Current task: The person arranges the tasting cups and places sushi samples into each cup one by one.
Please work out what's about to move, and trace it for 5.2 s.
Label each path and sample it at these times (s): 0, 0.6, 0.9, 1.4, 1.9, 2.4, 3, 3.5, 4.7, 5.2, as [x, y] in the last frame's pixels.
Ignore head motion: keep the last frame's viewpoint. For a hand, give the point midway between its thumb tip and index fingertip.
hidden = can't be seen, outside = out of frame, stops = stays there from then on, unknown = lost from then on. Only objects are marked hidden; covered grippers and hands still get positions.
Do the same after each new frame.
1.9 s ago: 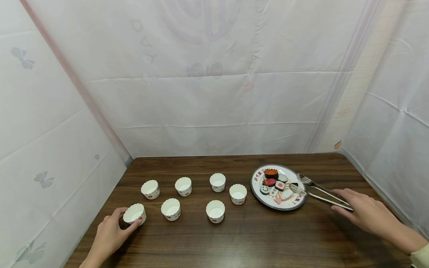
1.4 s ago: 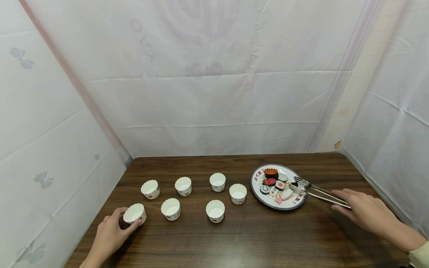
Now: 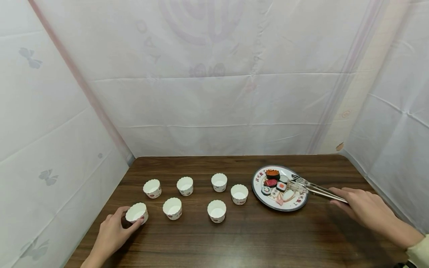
metal serving tongs: [318, 190] [305, 183] [292, 179] [260, 175] [230, 178] [197, 186] [166, 196] [158, 203] [159, 203] [165, 199]
white nigiri with seaweed band: [294, 182] [282, 175] [268, 171] [239, 170] [209, 176] [176, 187] [146, 198] [137, 206] [140, 212] [140, 212]
right hand: [325, 197] [313, 190] [299, 185] [267, 180] [236, 182] [204, 189] [178, 199] [167, 205] [168, 207] [173, 201]

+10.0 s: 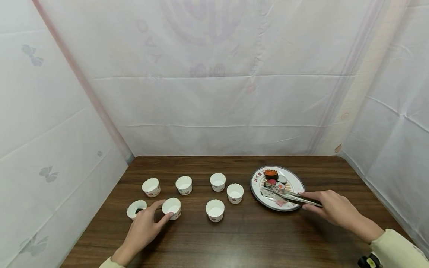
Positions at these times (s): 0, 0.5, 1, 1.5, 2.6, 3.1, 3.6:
metal serving tongs: [292, 196] [292, 196] [291, 196] [291, 196] [275, 181] [248, 179] [219, 185]
maki roll with green filling: [268, 188] [268, 189] [267, 189] [268, 188] [252, 177] [225, 178] [197, 185]
right hand: [296, 201] [296, 202] [296, 202] [295, 202] [282, 185] [253, 183] [225, 187]

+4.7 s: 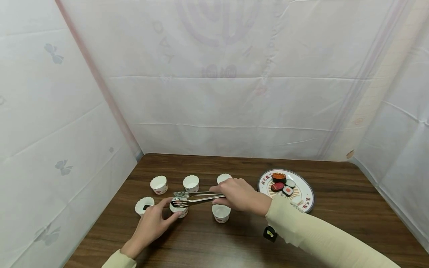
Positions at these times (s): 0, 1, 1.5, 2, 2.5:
metal serving tongs: [199, 197] [200, 199] [201, 198] [205, 194] [227, 187]
maki roll with green filling: [180, 199] [180, 200] [180, 209] stops
right hand: [206, 199] [205, 201] [206, 200] [211, 195] [231, 189]

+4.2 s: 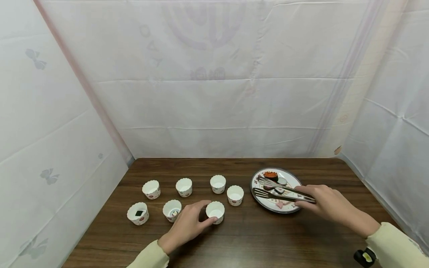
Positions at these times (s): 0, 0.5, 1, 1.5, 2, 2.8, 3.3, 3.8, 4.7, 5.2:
metal serving tongs: [284, 192] [301, 198] [309, 199] [315, 201] [316, 201] [316, 201] [315, 195] [298, 189] [258, 193] [243, 195]
pink shrimp nigiri: [282, 202] [282, 202] [283, 199] [284, 196] [285, 196] [285, 196] [283, 193] [268, 189] [229, 200] [220, 206]
right hand: [290, 197] [306, 202] [317, 204] [323, 208] [323, 207] [324, 207] [324, 200] [307, 190] [264, 193] [256, 199]

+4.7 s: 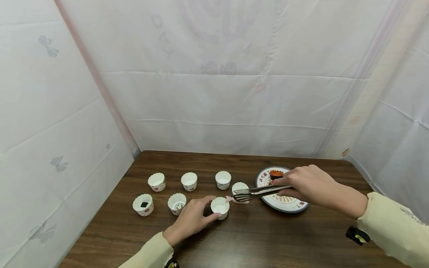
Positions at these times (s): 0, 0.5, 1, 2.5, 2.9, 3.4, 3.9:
metal serving tongs: [264, 191] [249, 193] [244, 193] [244, 192] [243, 191] [249, 188] [256, 186]
pink shrimp nigiri: [235, 197] [225, 203] stops
left hand: [214, 207] [214, 207] [215, 207] [215, 207] [215, 207] [212, 203] [208, 198]
right hand: [271, 192] [262, 198] [256, 196] [256, 194] [254, 193] [258, 191] [261, 188]

